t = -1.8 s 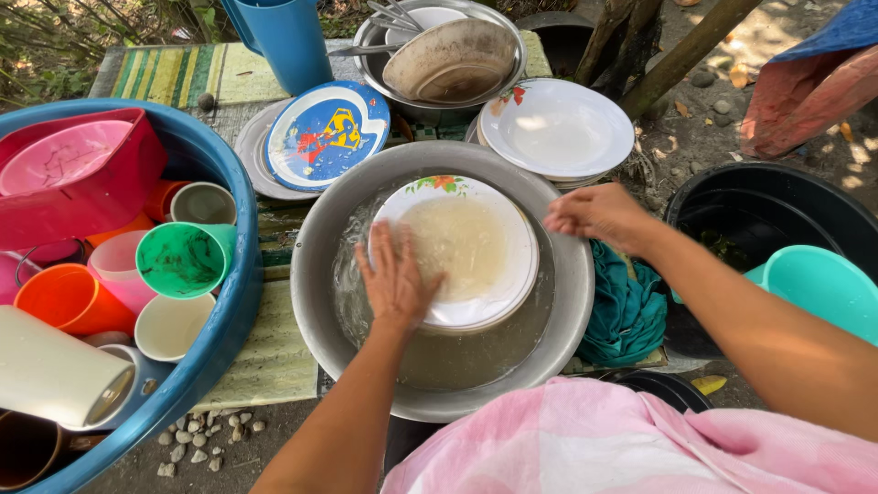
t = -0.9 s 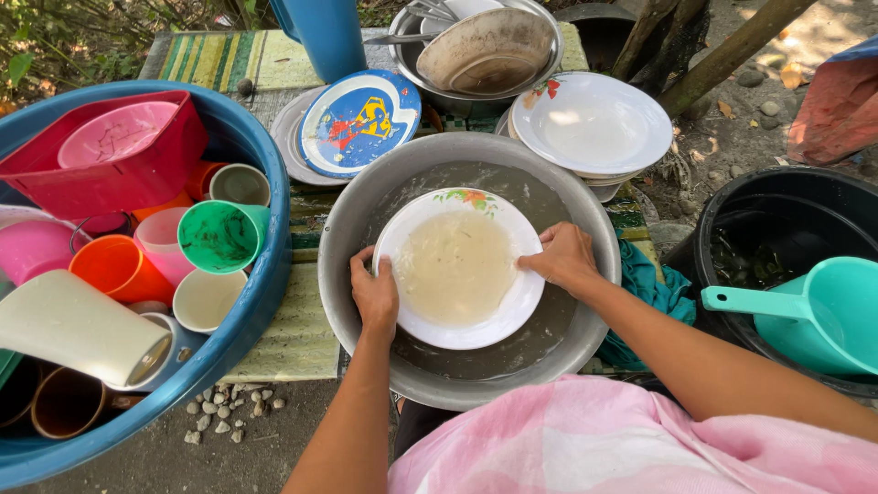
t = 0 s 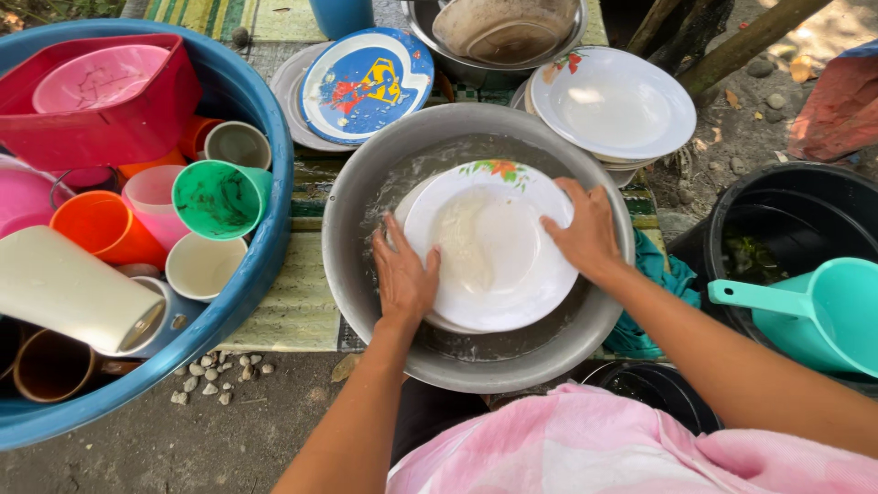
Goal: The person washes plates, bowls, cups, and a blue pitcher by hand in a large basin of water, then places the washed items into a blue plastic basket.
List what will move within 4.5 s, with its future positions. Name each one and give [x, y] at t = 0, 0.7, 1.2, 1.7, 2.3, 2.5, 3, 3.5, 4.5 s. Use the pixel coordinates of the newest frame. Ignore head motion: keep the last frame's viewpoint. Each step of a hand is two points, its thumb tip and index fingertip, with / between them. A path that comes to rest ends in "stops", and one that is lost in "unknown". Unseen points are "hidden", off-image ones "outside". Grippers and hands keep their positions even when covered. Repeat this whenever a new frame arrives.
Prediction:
white plate with orange flower print: [491, 246] [476, 243] [474, 252] [551, 125] [473, 210] [478, 212] [473, 231] [529, 130] [506, 150]
left hand: [436, 249]/[380, 214] [494, 245]/[481, 198] [461, 223]/[437, 176] [449, 246]/[412, 204] [500, 245]/[469, 207] [539, 263]/[532, 223] [513, 249]/[518, 199] [465, 256]/[432, 220] [546, 275]/[525, 217]
right hand: [546, 225]/[560, 182] [530, 251]/[561, 221] [535, 249]/[552, 239] [620, 159]/[626, 147] [534, 247]/[538, 253] [540, 246]/[538, 247] [545, 246]/[536, 242] [584, 194]/[582, 178] [564, 206]/[562, 191]

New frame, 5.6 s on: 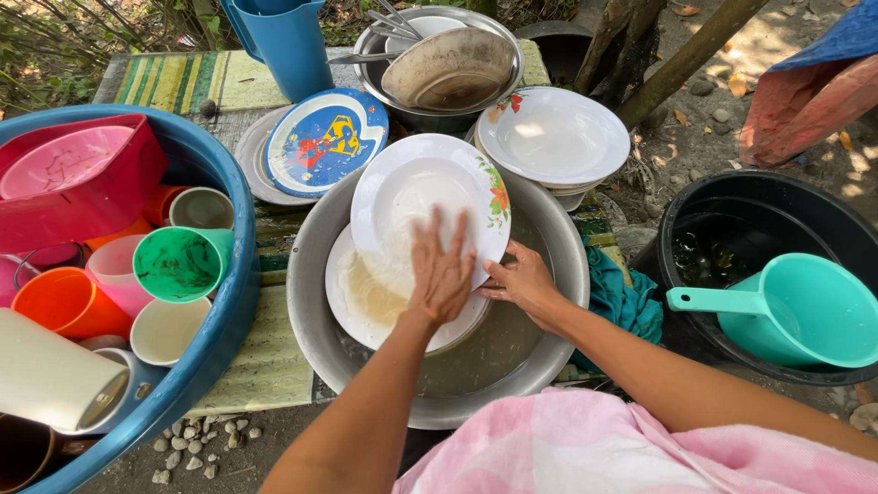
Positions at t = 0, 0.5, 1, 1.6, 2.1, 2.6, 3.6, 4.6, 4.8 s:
white plate with orange flower print: [429, 214] [547, 110] [554, 138] stops
white plate with orange flower print: [394, 292] [394, 292] [421, 269] [408, 299] [367, 310] [355, 306] [364, 274] [348, 286] [314, 282]
left hand: [474, 251]/[458, 210] [453, 285]/[423, 257] [443, 282]/[434, 247] [421, 320]/[410, 274] [399, 297]/[358, 271] [363, 280]/[377, 296] [387, 288]/[387, 283] [387, 294]/[362, 289] [387, 297]/[362, 293]
right hand: [486, 265]/[483, 248] [574, 193]/[572, 183] [534, 205]/[527, 212] [492, 264]/[515, 258] [493, 254]/[491, 198] [434, 263]/[439, 218] [435, 278]/[436, 234] [425, 309]/[410, 265] [437, 339]/[412, 314]

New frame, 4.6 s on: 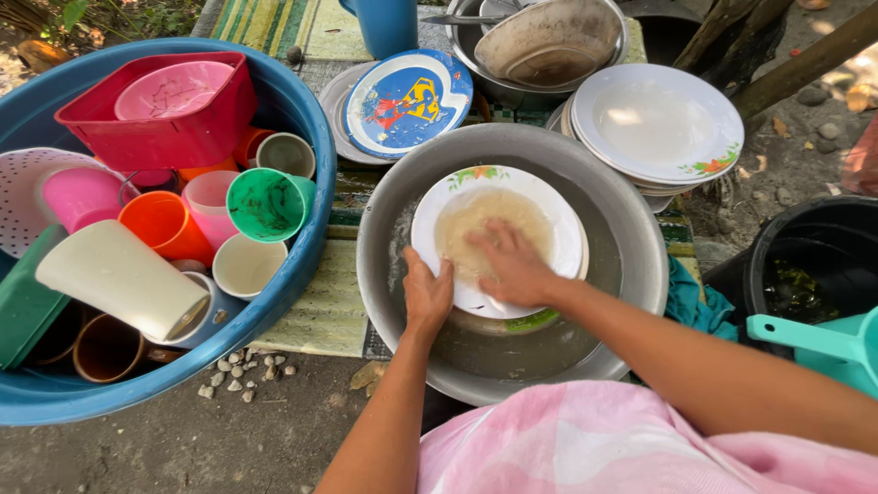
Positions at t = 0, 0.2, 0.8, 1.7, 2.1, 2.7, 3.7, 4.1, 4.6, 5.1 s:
right hand: [484, 281]/[475, 235] [498, 313]/[475, 284] [479, 276]/[479, 239] [549, 298]/[516, 282] [523, 274]/[532, 225] [546, 253]/[534, 212] [493, 306]/[465, 281] [549, 242]/[531, 215] [467, 302]/[457, 270] [540, 269]/[535, 226]

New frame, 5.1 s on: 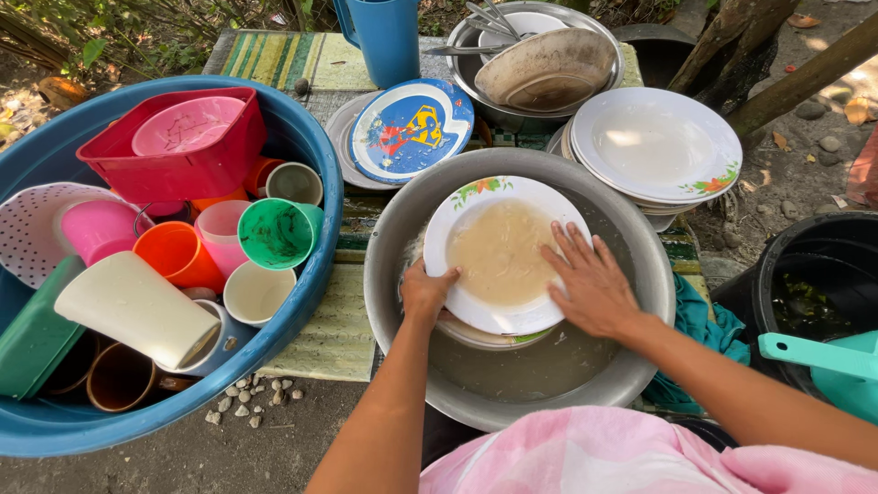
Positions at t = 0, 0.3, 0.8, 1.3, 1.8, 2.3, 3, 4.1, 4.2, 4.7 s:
white plate with orange flower print: [506, 255] [499, 254] [486, 254] [478, 220] [511, 182] [664, 152] [666, 138] stops
cream plate with green patch: [494, 336] [494, 336] [494, 336] [494, 336] [494, 336] [506, 288] [516, 296] [506, 302] [505, 302] [552, 282]
left hand: [460, 270]/[441, 266] [451, 270]/[426, 266] [444, 282]/[397, 250] [422, 247]/[401, 226] [457, 228]/[444, 225] [448, 313]/[410, 267] [460, 299]/[416, 273] [539, 317]/[535, 283] [498, 296]/[493, 263] [471, 280]/[437, 252]
right hand: [548, 287]/[542, 244] [526, 328]/[497, 307] [550, 273]/[568, 235] [578, 256]/[566, 252] [562, 236]/[556, 236] [689, 195]/[672, 197] [568, 274]/[589, 255] [570, 273]/[567, 244] [568, 277]/[565, 252] [592, 216]/[603, 203]

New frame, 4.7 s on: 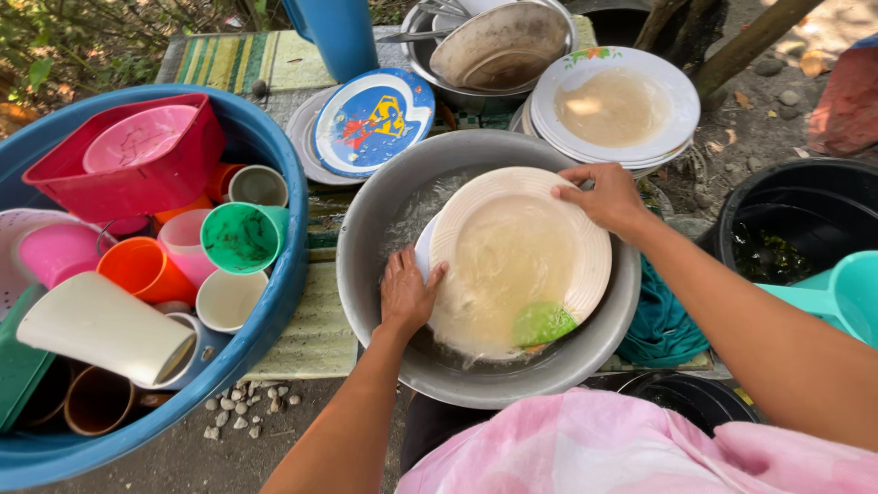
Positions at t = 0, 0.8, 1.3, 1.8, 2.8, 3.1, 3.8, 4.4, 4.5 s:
cream plate with green patch: [519, 261] [639, 112] [620, 105] stops
white plate with orange flower print: [425, 247] [492, 286] [476, 260] [479, 265] [486, 270] [483, 270] [493, 227] [461, 263] [457, 270]
left hand: [444, 268]/[408, 244] [437, 277]/[405, 254] [436, 283]/[392, 281] [433, 286]/[396, 275] [416, 277]/[406, 282] [441, 292]/[401, 282] [487, 296]/[417, 263] [550, 288]/[528, 244] [522, 292]/[526, 252]
right hand: [554, 192]/[564, 179] [678, 158]/[697, 155] [560, 236]/[562, 224] [524, 283]/[580, 250] [538, 289]/[574, 249] [538, 290]/[579, 259] [553, 199]/[565, 186] [531, 270]/[533, 231] [534, 275]/[533, 240]

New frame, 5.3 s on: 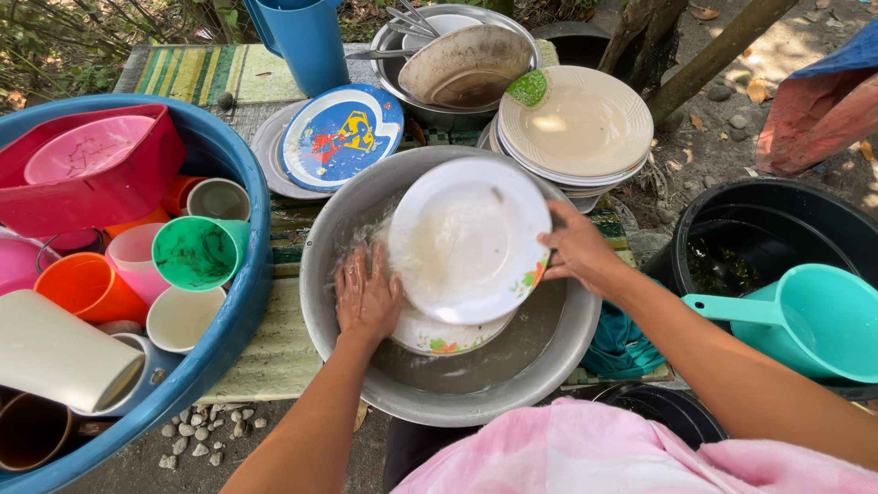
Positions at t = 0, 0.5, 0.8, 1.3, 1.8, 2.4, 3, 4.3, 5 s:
white plate with orange flower print: [469, 240] [443, 259] [424, 273] [434, 283] [444, 267] [417, 275] [413, 258] [560, 127] [560, 127]
white plate with orange flower print: [446, 322] [446, 322] [446, 322] [446, 322] [446, 322] [446, 322] hidden [431, 273] [431, 273]
left hand: [397, 276]/[376, 239] [437, 287]/[394, 254] [507, 284]/[500, 236] [475, 277]/[455, 247] [444, 310]/[435, 276] [500, 305]/[487, 268] [467, 284]/[448, 247] [387, 299]/[349, 280] [389, 307]/[357, 289]
right hand: [541, 236]/[540, 208] [509, 270]/[515, 231] [500, 276]/[502, 237] [508, 270]/[508, 242] [516, 260]/[514, 230] [488, 275]/[484, 240] [480, 279]/[481, 255] [509, 225]/[520, 216] [481, 248]/[501, 233]

